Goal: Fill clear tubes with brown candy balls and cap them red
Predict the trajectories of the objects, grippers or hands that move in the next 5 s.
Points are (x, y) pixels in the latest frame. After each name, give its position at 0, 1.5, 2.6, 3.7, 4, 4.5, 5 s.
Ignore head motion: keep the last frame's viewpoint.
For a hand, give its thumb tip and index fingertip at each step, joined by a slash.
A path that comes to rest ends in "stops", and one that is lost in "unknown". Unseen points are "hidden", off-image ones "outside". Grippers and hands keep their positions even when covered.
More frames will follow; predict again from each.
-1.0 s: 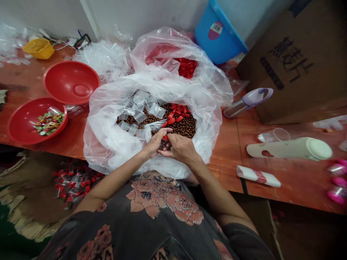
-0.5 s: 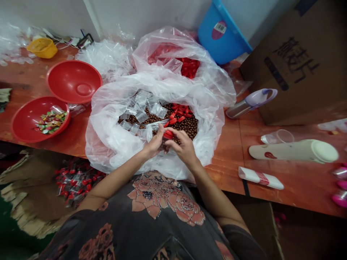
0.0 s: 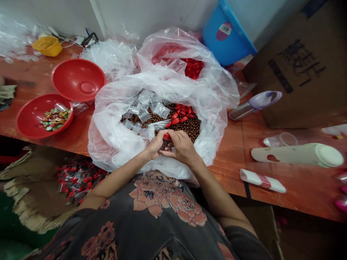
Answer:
clear candy tube: hidden (170, 131) (179, 129) (166, 132) (167, 133) (167, 135) (163, 133)
red cap: hidden hidden (181, 115) (187, 123) (184, 124) (178, 128) (175, 127)
left hand: (168, 128)/(171, 138) (169, 134)/(173, 129) (180, 133)/(180, 128) (169, 136)/(171, 129) (169, 136)/(171, 130) (171, 140)/(174, 133) (164, 137)/(165, 130)
right hand: (161, 149)/(164, 130) (168, 137)/(168, 125) (181, 122)/(177, 118) (184, 128)/(183, 123) (182, 131)/(180, 125) (180, 132)/(179, 122) (180, 132)/(177, 130)

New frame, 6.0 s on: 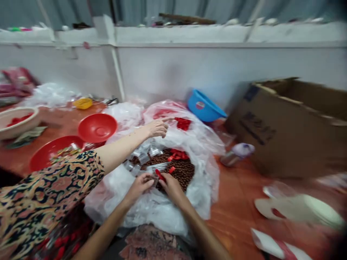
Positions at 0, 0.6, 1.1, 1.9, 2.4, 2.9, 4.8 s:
clear candy tube: (152, 178) (162, 179) (168, 182) (173, 187) (169, 188) (167, 190) hidden
red cap: (159, 175) (164, 171) (163, 169) (171, 179) (169, 180) (165, 181) hidden
left hand: (154, 181)/(154, 178) (166, 179)/(168, 174) (170, 168)/(174, 168) (178, 189)/(177, 188) (166, 174)/(170, 170) (162, 174)/(164, 171) (75, 187)/(77, 182)
right hand: (160, 179)/(156, 176) (164, 182)/(163, 167) (163, 192)/(166, 170) (168, 196)/(168, 174) unknown

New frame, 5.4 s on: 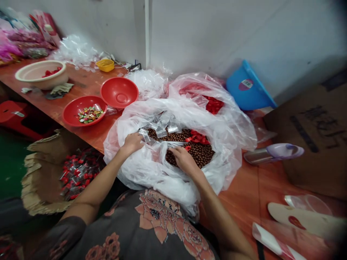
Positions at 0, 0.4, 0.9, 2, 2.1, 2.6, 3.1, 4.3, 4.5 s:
white plastic bag of brown candy balls: (171, 150) (171, 143) (169, 145) (174, 152) (175, 152) (168, 141) (161, 131) (166, 138) (167, 136)
left hand: (144, 142)/(144, 139) (159, 120)/(159, 116) (177, 124)/(171, 110) (169, 121)/(166, 120) (176, 122)/(174, 121) (182, 150)/(180, 140) (172, 144)/(173, 134) (160, 165)/(163, 156) (159, 165)/(160, 164)
right hand: (175, 153)/(169, 149) (198, 123)/(196, 111) (183, 129)/(186, 122) (188, 142)/(196, 131) (188, 142)/(196, 131) unknown

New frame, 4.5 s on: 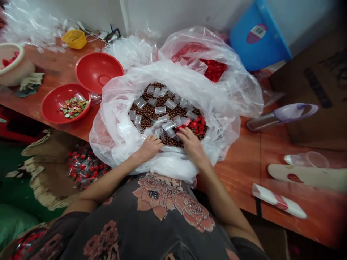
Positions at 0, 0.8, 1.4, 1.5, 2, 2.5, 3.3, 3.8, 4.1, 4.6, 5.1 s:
clear candy tube: hidden hidden hidden hidden (185, 137) (177, 134) (174, 132) (172, 132) (170, 130) (170, 130) (174, 136)
left hand: (161, 149)/(161, 147) (182, 143)/(180, 141) (180, 146)/(179, 148) (184, 143)/(184, 145) (188, 141)/(187, 136) (180, 138)/(181, 132) (174, 138)/(176, 129) (172, 137)/(174, 129) (172, 135)/(173, 128) (173, 135)/(174, 128) (176, 140)/(178, 136)
right hand: (183, 140)/(176, 133) (180, 160)/(177, 163) (207, 133)/(206, 122) (207, 129)/(206, 120) (203, 129)/(199, 122) (192, 128)/(186, 123) (191, 129)/(187, 125) (183, 135)/(182, 130) (194, 122)/(190, 120) (185, 124)/(186, 123) (200, 119)/(198, 121)

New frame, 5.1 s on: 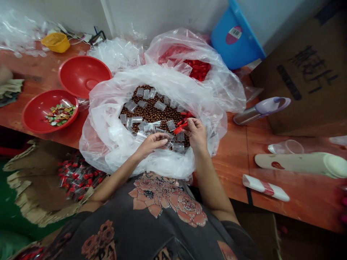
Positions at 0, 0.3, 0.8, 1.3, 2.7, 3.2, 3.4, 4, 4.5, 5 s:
clear candy tube: (165, 137) (163, 137) (164, 138) (167, 140) (164, 150) (121, 145) (64, 152) hidden hidden hidden
red cap: (183, 126) (172, 133) (169, 133) (170, 134) (165, 142) (121, 136) (59, 144) hidden hidden hidden
clear candy tube: hidden hidden hidden hidden hidden hidden hidden (157, 125) (167, 130) (174, 129)
red cap: hidden hidden hidden hidden hidden hidden hidden hidden (182, 124) (209, 121)
left hand: (168, 141)/(170, 136) (167, 139)/(169, 129) (168, 142)/(171, 132) (171, 142)/(173, 133) (166, 135)/(173, 136) (121, 130)/(131, 129) (58, 138)/(64, 132) (163, 124)/(157, 131) (170, 129)/(168, 128) (181, 130)/(180, 130)
right hand: (189, 119)/(188, 120) (179, 130)/(179, 128) (174, 138)/(169, 131) (165, 147)/(169, 131) (158, 155)/(162, 136) (169, 141)/(166, 131) (181, 134)/(176, 130) (182, 124)/(177, 116) (184, 124)/(181, 122) (207, 120)/(204, 120)

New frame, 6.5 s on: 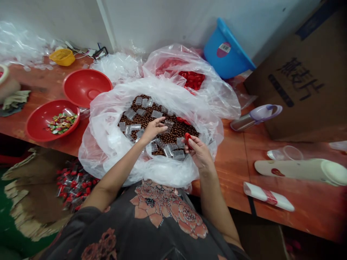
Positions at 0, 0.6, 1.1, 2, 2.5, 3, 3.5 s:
clear candy tube: (167, 125) (166, 139) (166, 141) (166, 142) (167, 143) (167, 147) (165, 149)
red cap: (188, 137) (176, 134) (174, 138) (174, 138) (174, 139) (171, 140) (168, 143)
left hand: (169, 128)/(166, 119) (171, 142)/(174, 136) (170, 145)/(173, 138) (170, 146)/(173, 140) (170, 147)/(173, 141) (169, 137)/(172, 138) (164, 134)/(169, 133)
right hand: (188, 140)/(186, 137) (180, 137)/(177, 131) (180, 142)/(174, 136) (178, 142)/(173, 135) (177, 143)/(173, 135) (163, 153)/(170, 137) (165, 155)/(170, 138)

